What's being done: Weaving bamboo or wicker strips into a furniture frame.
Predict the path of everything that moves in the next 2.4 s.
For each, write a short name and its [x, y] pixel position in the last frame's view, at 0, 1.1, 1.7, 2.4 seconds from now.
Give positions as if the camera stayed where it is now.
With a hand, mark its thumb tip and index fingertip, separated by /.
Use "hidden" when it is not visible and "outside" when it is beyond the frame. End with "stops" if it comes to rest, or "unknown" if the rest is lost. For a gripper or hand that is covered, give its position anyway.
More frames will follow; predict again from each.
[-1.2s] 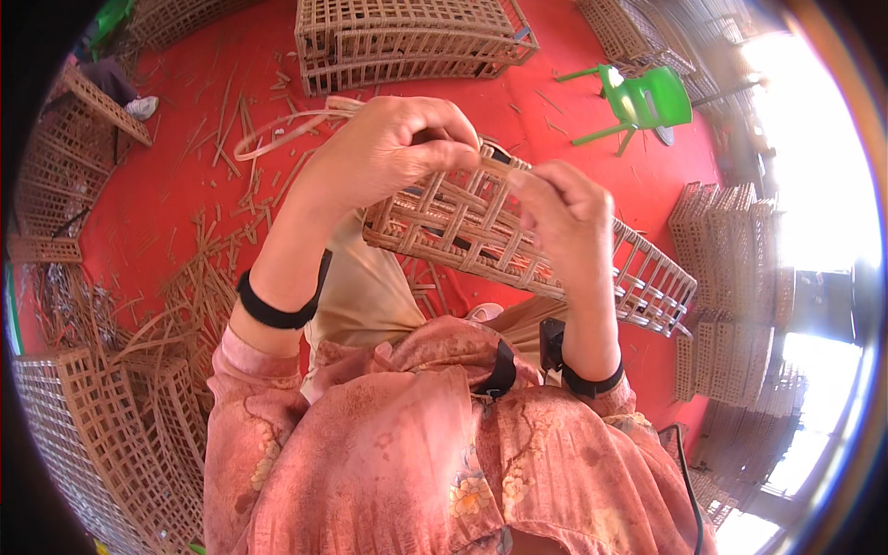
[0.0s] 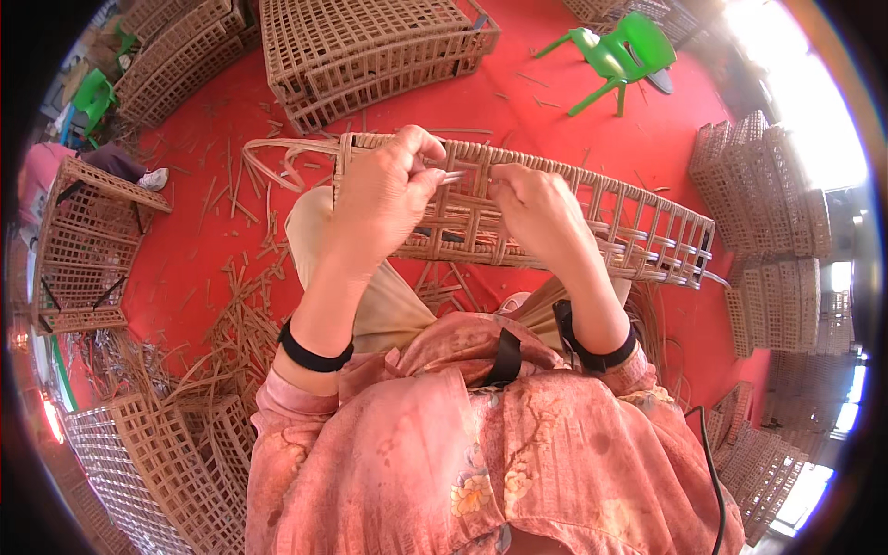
long woven wicker frame panel: [502, 215] [531, 213] [552, 223] [575, 226]
brown wicker weaving strip: [455, 176] [525, 179] [567, 195] [629, 192]
left hand: [436, 174]/[434, 161] [518, 175]/[511, 162] [558, 193]/[554, 182] [607, 187]/[606, 175]
right hand: [499, 180]/[499, 188] [553, 187]/[553, 196] [588, 205]/[574, 204] [658, 200]/[659, 203]

